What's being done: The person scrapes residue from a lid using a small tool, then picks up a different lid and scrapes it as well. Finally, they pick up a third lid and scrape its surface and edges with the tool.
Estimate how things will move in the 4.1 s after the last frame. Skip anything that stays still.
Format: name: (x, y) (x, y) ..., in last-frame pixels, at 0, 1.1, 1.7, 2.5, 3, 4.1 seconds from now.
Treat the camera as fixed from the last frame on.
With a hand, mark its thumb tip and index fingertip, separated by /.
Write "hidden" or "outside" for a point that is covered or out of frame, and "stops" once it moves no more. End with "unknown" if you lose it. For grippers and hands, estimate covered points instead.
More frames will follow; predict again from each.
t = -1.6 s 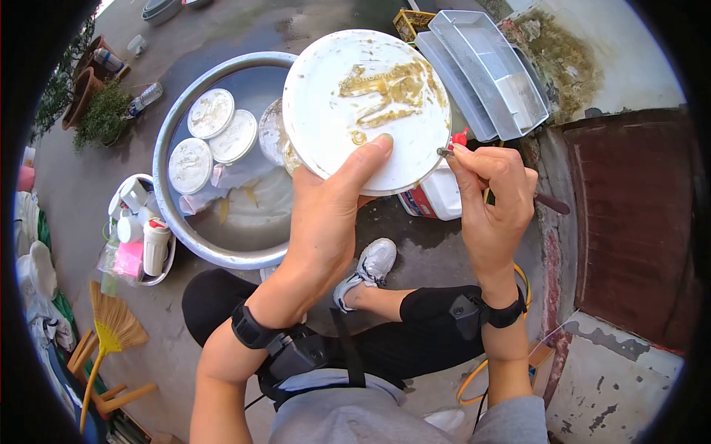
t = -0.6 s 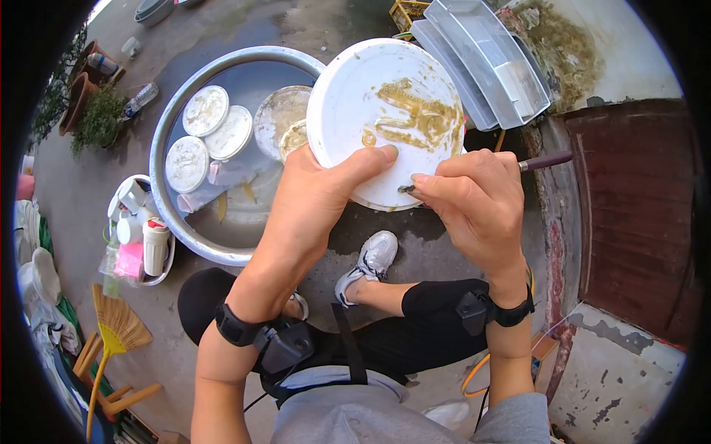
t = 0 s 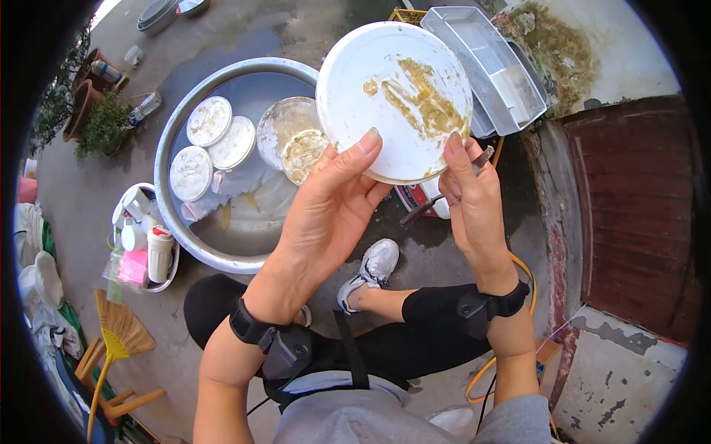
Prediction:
round white lid with brown residue: (394, 103) (365, 131) (363, 132) (345, 125) (342, 118) (337, 102)
small knife with maroon handle: (443, 192) (509, 172) (496, 172) (484, 162) (485, 155) (468, 156)
left hand: (370, 138)/(382, 117) (372, 148)/(366, 136) (366, 144)/(363, 135) (346, 144)/(343, 128) (343, 140)/(341, 124) (341, 130)/(338, 113)
right hand: (453, 143)/(440, 141) (442, 166)/(452, 163) (428, 174)/(441, 174) (408, 168)/(425, 167) (407, 163)/(424, 162) (385, 171)/(400, 166)

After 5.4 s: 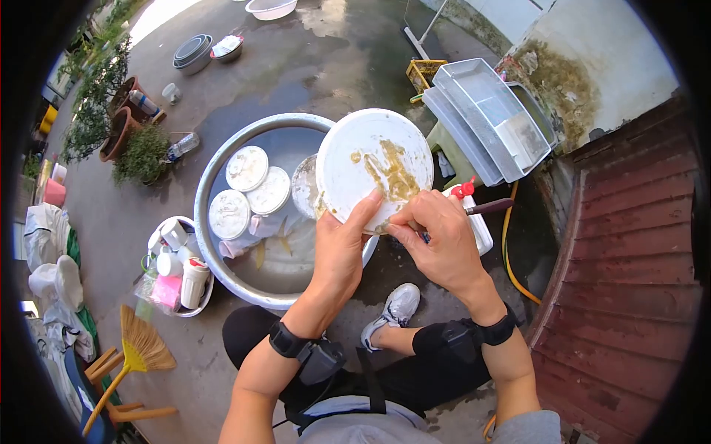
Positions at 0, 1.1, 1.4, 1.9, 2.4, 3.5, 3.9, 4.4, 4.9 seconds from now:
round white lid with brown residue: (374, 170) (387, 148) (402, 155) (393, 152) (399, 155) (405, 152) (407, 150) (411, 151) (420, 158)
small knife with maroon handle: (462, 213) (493, 192) (484, 194) (485, 197) (484, 198) (503, 197) (493, 199) (503, 200) (499, 201)
left hand: (376, 195)/(371, 178) (368, 143)/(367, 137) (383, 147)/(378, 141) (375, 146)/(370, 141) (382, 148)/(380, 143) (388, 146)/(385, 141) (390, 147)/(386, 140) (394, 145)/(387, 139) (402, 151)/(399, 147)
right hand: (395, 229)/(407, 225) (421, 192)/(433, 193) (415, 198)/(425, 198) (416, 200)/(429, 199) (416, 204)/(429, 203) (442, 205)/(454, 203) (425, 212)/(438, 209) (444, 206)/(456, 206) (434, 212)/(448, 211)

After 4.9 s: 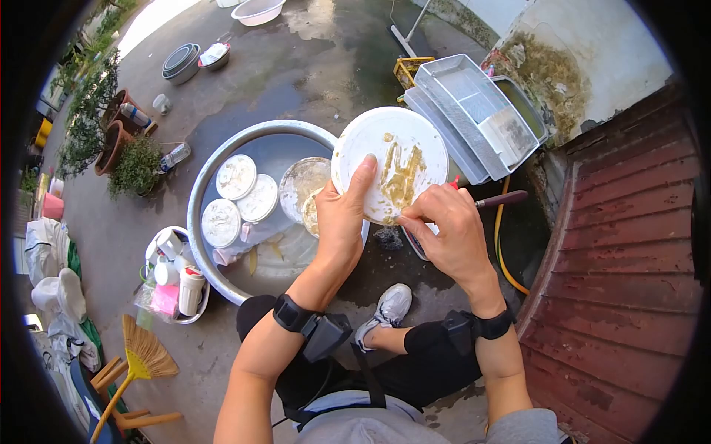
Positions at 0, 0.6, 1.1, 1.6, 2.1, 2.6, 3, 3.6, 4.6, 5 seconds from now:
round white lid with brown residue: (390, 165) (388, 162) (392, 170) (395, 172) (389, 169) (389, 174) (390, 179) (385, 184) (390, 198) (391, 197)
small knife with maroon handle: (473, 205) (484, 205) (483, 206) (476, 206) (489, 204) (482, 205) (484, 205) (470, 207) (480, 204) (480, 204)
right hand: (406, 219)/(419, 218) (417, 218)/(429, 213) (416, 217)/(429, 216) (412, 220)/(425, 219) (425, 214)/(439, 212) (414, 217)/(426, 215) (418, 215)/(432, 213) (402, 226)/(417, 223) (408, 220)/(422, 217) (410, 220)/(425, 217)

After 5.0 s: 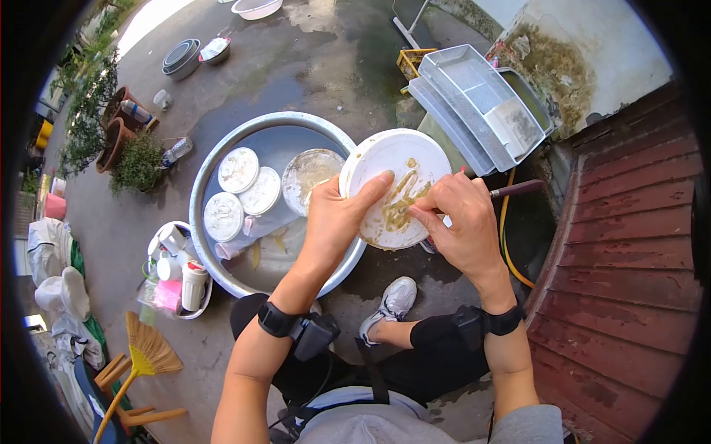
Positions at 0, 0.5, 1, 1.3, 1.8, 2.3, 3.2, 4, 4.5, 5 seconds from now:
round white lid with brown residue: (396, 188) (401, 195) (400, 191) (400, 189) (403, 184) (405, 191) (409, 195) (393, 155) (401, 160) (402, 155)
small knife with maroon handle: (488, 195) (479, 196) (478, 194) (482, 195) (485, 197) (493, 196) (491, 194) (474, 230) (467, 231) (464, 212)
right hand: (416, 211)/(432, 208) (407, 221)/(423, 217) (407, 226)/(422, 219) (410, 226)/(426, 220) (414, 225)/(429, 220) (420, 221)/(436, 217) (419, 221)/(433, 216) (418, 204)/(432, 202) (413, 206)/(429, 202) (434, 194)/(443, 187)

